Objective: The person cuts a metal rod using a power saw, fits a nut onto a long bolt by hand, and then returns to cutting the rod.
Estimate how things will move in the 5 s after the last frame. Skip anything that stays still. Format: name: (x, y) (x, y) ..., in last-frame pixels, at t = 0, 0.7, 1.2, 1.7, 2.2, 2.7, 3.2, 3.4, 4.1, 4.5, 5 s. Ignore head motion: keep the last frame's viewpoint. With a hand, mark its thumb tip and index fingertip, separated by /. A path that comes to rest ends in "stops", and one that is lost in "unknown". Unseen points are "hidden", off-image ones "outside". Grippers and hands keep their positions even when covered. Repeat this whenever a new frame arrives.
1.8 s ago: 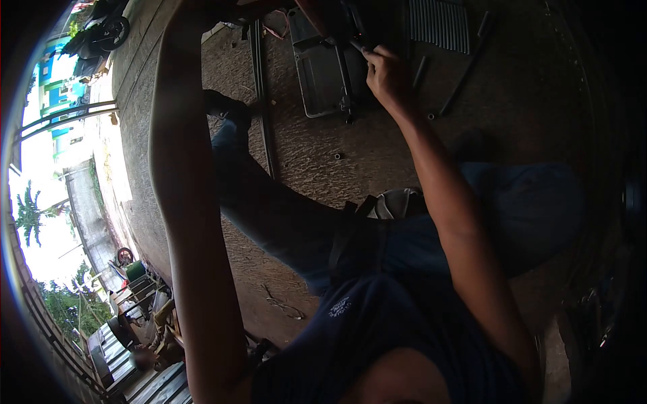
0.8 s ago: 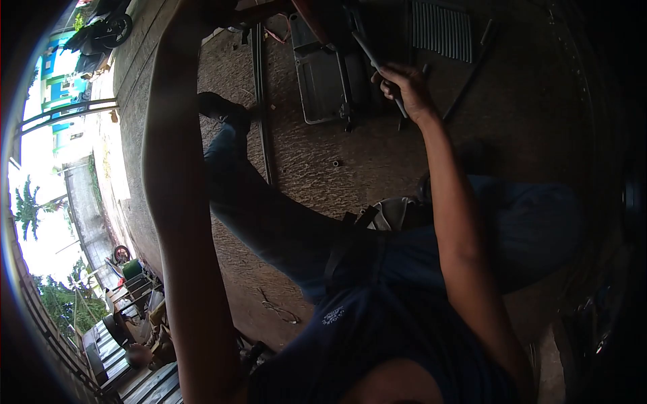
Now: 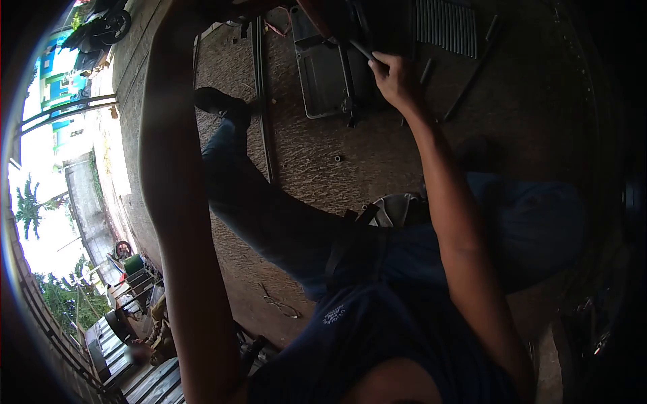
short grey metal rod: (380, 67) (382, 66) (380, 65) (379, 64) (380, 65) (380, 66) (380, 66) (379, 67) (383, 69) (391, 71) (391, 31)
right hand: (370, 59)/(375, 60) (372, 64)/(374, 49) (369, 65)/(372, 52) (371, 61)/(372, 53) (368, 64)/(369, 49) (367, 65)/(370, 52) (368, 63)/(367, 50) (367, 64)/(366, 52) (370, 65)/(367, 61) (385, 61)/(377, 64) (379, 31)/(383, 27)

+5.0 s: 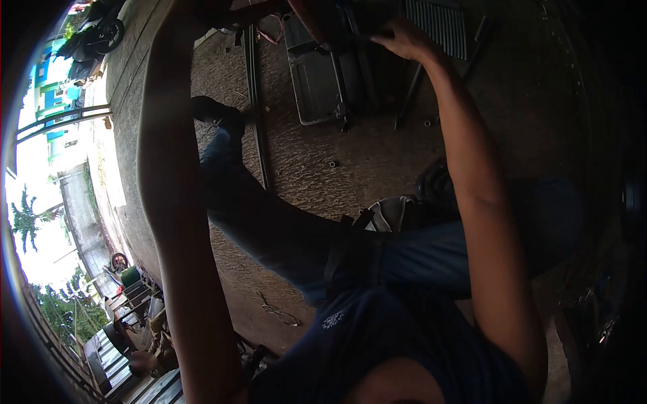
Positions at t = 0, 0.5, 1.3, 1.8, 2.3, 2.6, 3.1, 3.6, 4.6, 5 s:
short grey metal rod: (382, 35) (376, 31) (374, 32) (384, 45) (388, 41) (380, 37) (375, 31) (375, 32) (374, 37) (380, 52)
left hand: outside (268, 4)/outside outside outside outside outside outside outside outside outside
right hand: (371, 36)/(375, 32) (372, 35)/(376, 34) (367, 34)/(372, 27) (382, 44)/(382, 51) (389, 41)/(388, 44) (384, 39)/(388, 33) (364, 34)/(369, 28) (363, 36)/(370, 28) (375, 41)/(380, 43) (376, 54)/(373, 47)

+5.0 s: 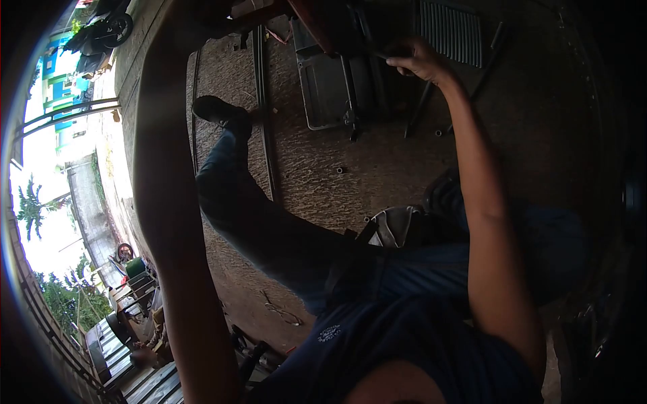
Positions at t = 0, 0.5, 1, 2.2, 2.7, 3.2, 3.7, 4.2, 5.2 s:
short grey metal rod: (392, 60) (394, 34) (391, 34) (395, 59) (388, 70) (382, 82) (382, 91) stops
left hand: outside outside outside outside (243, 1)/outside (249, 9)/outside outside outside outside
right hand: (387, 62)/(385, 53) (382, 38)/(380, 31) (385, 40)/(389, 37) (402, 63)/(399, 61) (379, 72)/(377, 61) (374, 78)/(371, 67) (373, 76)/(366, 73) (371, 80)/(373, 70) (371, 78)/(369, 80)

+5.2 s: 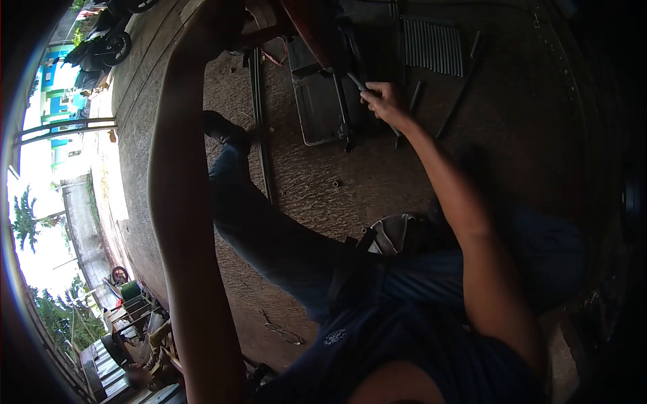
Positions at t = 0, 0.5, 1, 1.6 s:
right hand: (362, 91)/(360, 94) (360, 90)/(360, 84) stops

